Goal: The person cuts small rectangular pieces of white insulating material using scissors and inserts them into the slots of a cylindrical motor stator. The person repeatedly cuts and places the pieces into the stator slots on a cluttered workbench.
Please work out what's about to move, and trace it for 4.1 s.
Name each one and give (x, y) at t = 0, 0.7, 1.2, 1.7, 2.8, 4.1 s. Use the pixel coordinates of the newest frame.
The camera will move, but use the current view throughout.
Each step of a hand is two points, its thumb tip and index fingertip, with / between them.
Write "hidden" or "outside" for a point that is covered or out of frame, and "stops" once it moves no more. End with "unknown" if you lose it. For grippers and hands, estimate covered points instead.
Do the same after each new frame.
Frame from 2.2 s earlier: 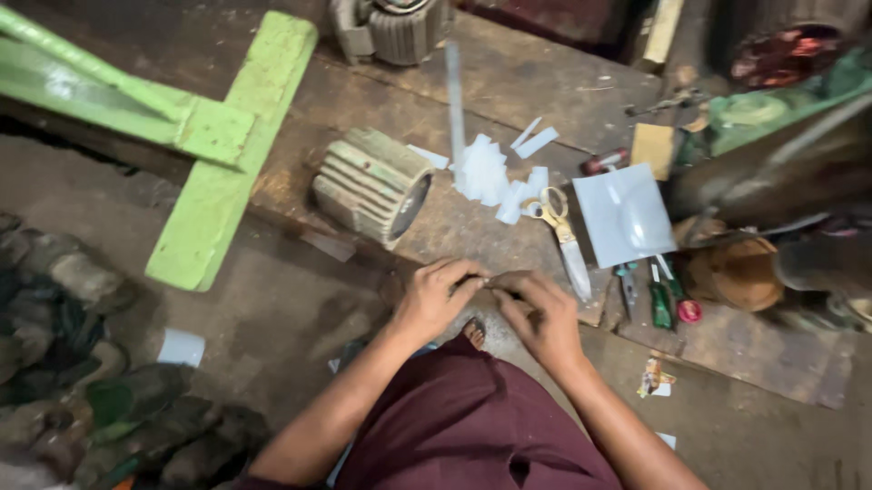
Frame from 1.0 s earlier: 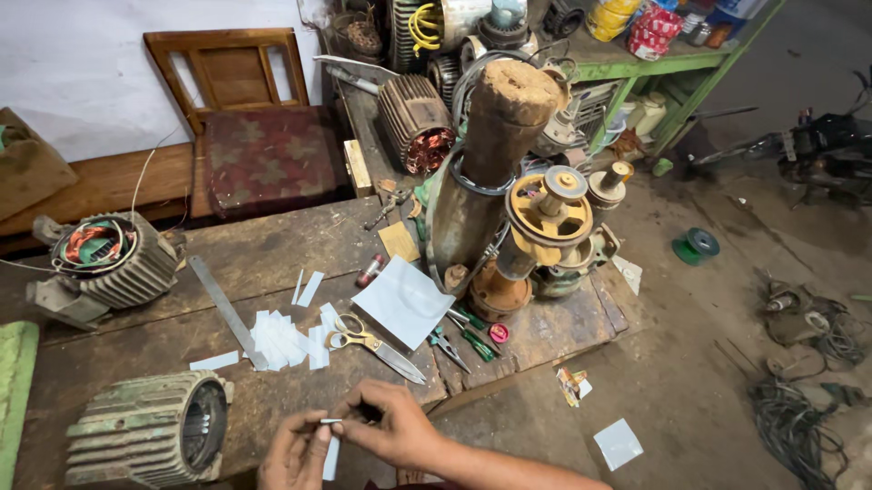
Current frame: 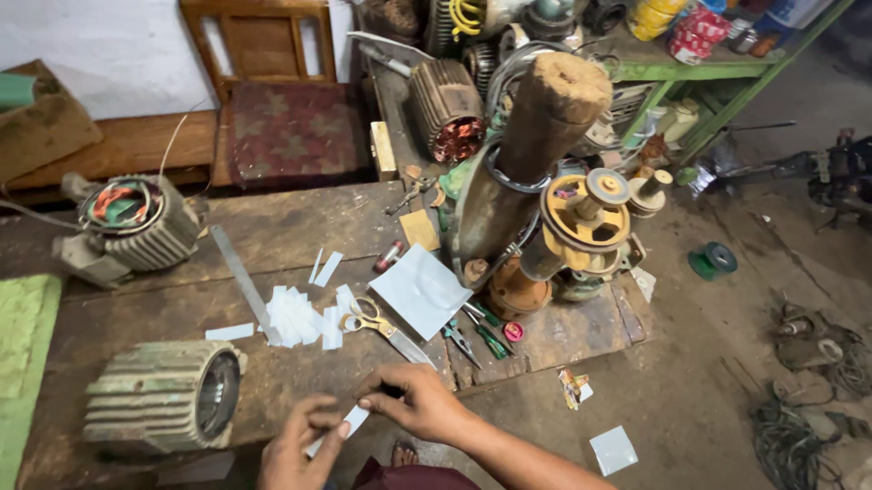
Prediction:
gold-handled scissors: (386, 329) (386, 329) (386, 329) (386, 329) (378, 327) (400, 373)
white insulation strip: (341, 429) (341, 401) (357, 414) (367, 439) (331, 373) (363, 379)
left hand: (343, 423)/(329, 394) (333, 407)/(332, 395) (355, 403)/(355, 392) (361, 406)/(363, 403) (354, 390)/(352, 376) (363, 405)/(371, 392)
right hand: (363, 406)/(361, 395) (355, 407)/(353, 396) (362, 394)/(365, 390) (371, 414)/(372, 407) (366, 333)/(366, 309) (363, 367)/(369, 371)

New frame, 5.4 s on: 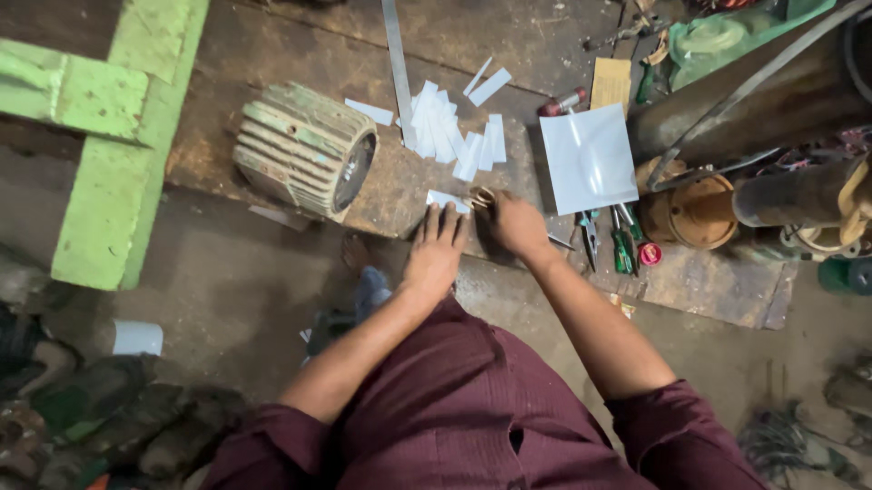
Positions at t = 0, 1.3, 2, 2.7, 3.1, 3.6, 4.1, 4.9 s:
gold-handled scissors: (510, 215) (511, 189) stops
white insulation strip: (447, 201) (364, 196) (356, 190) (356, 199) (349, 197) hidden hidden hidden
white insulation strip: hidden hidden hidden hidden hidden hidden (458, 156) (441, 240)
left hand: (454, 247)/(467, 210) (319, 234)/(314, 224) (287, 244)/(282, 231) (216, 139)/(224, 139) (217, 133)/(250, 141) (223, 132)/(251, 138) (228, 137)/(246, 148) (450, 241)/(444, 227)
right hand: (477, 204)/(488, 188) (355, 198)/(364, 189) (349, 194)/(358, 179) (353, 209)/(361, 197) (349, 207)/(351, 196) (350, 193)/(365, 184) (433, 172)/(441, 147) (457, 244)/(455, 232)

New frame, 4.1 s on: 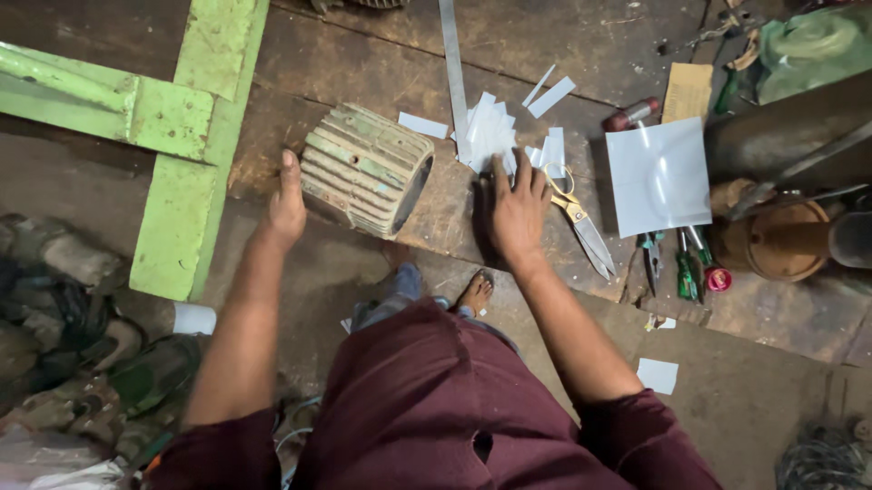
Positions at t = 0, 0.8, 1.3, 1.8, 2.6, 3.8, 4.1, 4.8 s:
white insulation strip: (515, 169) (495, 258) (554, 268) (573, 273) (563, 296) (559, 291) (550, 293) (560, 270)
left hand: (287, 151)/(301, 155) (504, 261)/(499, 246) (546, 261)/(556, 250) (572, 282)/(565, 269) (558, 287)/(557, 273) (552, 280)/(557, 271) (558, 279)/(562, 269) (563, 261)/(559, 255)
right hand: (487, 184)/(497, 158) (511, 262)/(510, 251) (565, 284)/(572, 271) (581, 270)/(587, 261) (579, 285)/(584, 278) (575, 304)/(581, 293) (577, 281)/(581, 283) (568, 267)/(571, 265)

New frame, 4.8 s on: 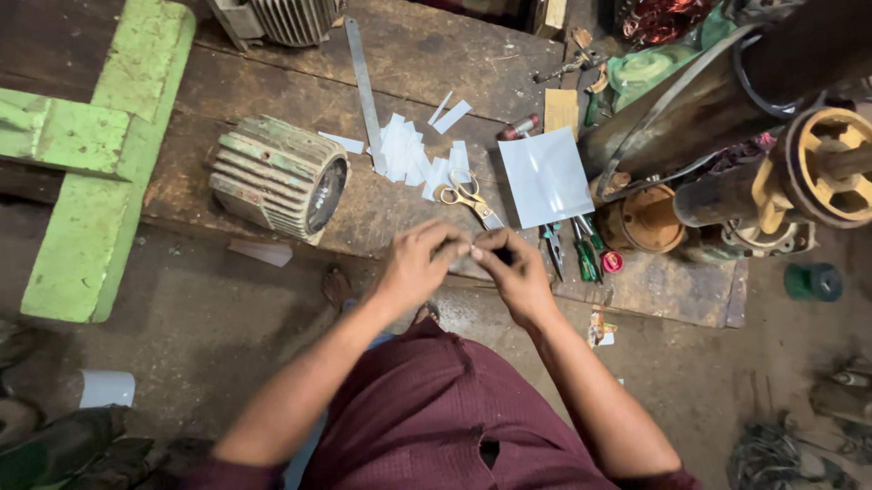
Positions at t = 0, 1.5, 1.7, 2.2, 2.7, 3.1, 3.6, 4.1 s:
gold-handled scissors: (477, 206) (480, 211) (488, 253) (497, 241) (465, 224) (468, 222) (474, 218) (477, 206)
white insulation strip: (465, 256) (418, 216) (446, 227) (460, 247) (421, 220) (421, 222) (421, 220) (415, 231)
left hand: (465, 245)/(462, 242) (440, 245)/(451, 230) (449, 261)/(460, 253) (458, 238)/(453, 232) (437, 247)/(442, 226) (432, 261)/(439, 230) (433, 249)/(439, 231) (398, 228)/(395, 219)
right hand: (472, 254)/(475, 253) (462, 208)/(473, 203) (459, 231)/(456, 236) (468, 238)/(469, 234) (461, 228)/(472, 212) (450, 218)/(460, 197) (454, 211)/(459, 192) (413, 243)/(416, 213)

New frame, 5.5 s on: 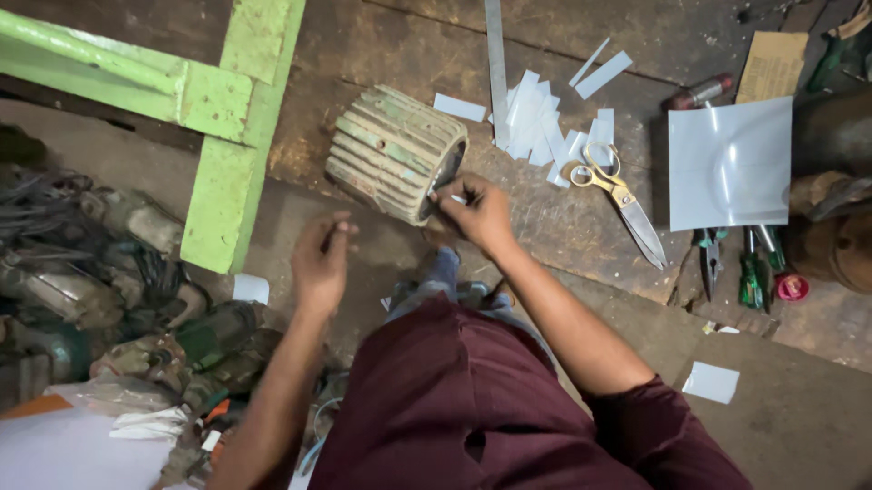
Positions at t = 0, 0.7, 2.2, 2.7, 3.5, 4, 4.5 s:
left hand: (341, 226)/(345, 214) (318, 153)/(331, 151) (324, 121)/(341, 115) (468, 207)/(454, 188) unknown
right hand: (444, 204)/(443, 199) (437, 209)/(441, 198) (537, 265)/(533, 237) (597, 134)/(603, 125) unknown

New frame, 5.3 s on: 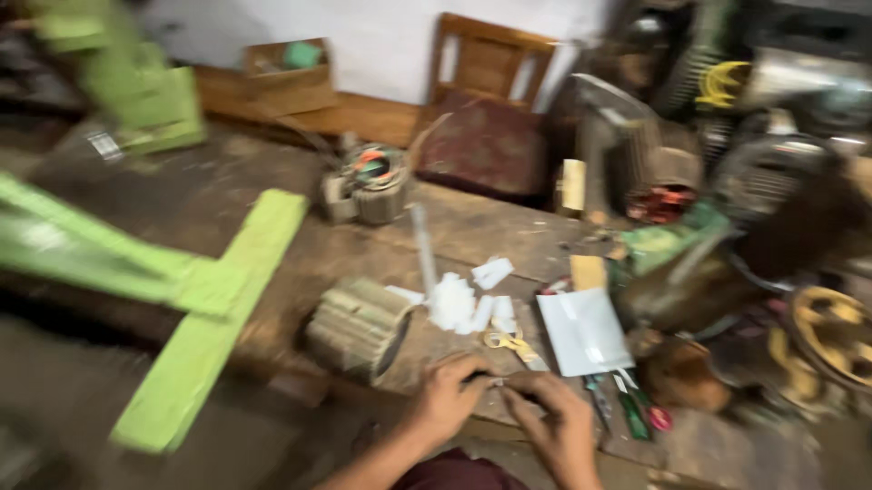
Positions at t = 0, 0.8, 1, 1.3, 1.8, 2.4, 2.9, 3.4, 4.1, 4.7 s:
gold-handled scissors: (522, 350) (522, 350) (522, 350) (522, 350) (522, 350) (526, 363) (525, 379) (528, 365) (526, 373) (516, 390)
white insulation strip: (496, 382) (505, 408) (505, 408) (512, 377) (500, 389) (468, 374) (472, 371) (468, 371) (462, 375) (457, 379)
left hand: (487, 378)/(490, 370) (507, 396)/(503, 388) (504, 396)/(499, 388) (501, 375)/(506, 366) (493, 386)/(493, 378) (480, 404)/(484, 379) (480, 411)/(487, 378) (485, 388)/(501, 372) (481, 351)/(481, 343) (483, 411)/(476, 380)
right hand: (509, 394)/(511, 382) (525, 390)/(524, 379) (514, 397)/(512, 389) (514, 377)/(513, 376) (506, 394)/(510, 394) (514, 362)/(520, 349) (501, 370)/(502, 355) (504, 358)/(513, 357) (502, 367)/(509, 357) (487, 373)/(486, 355)

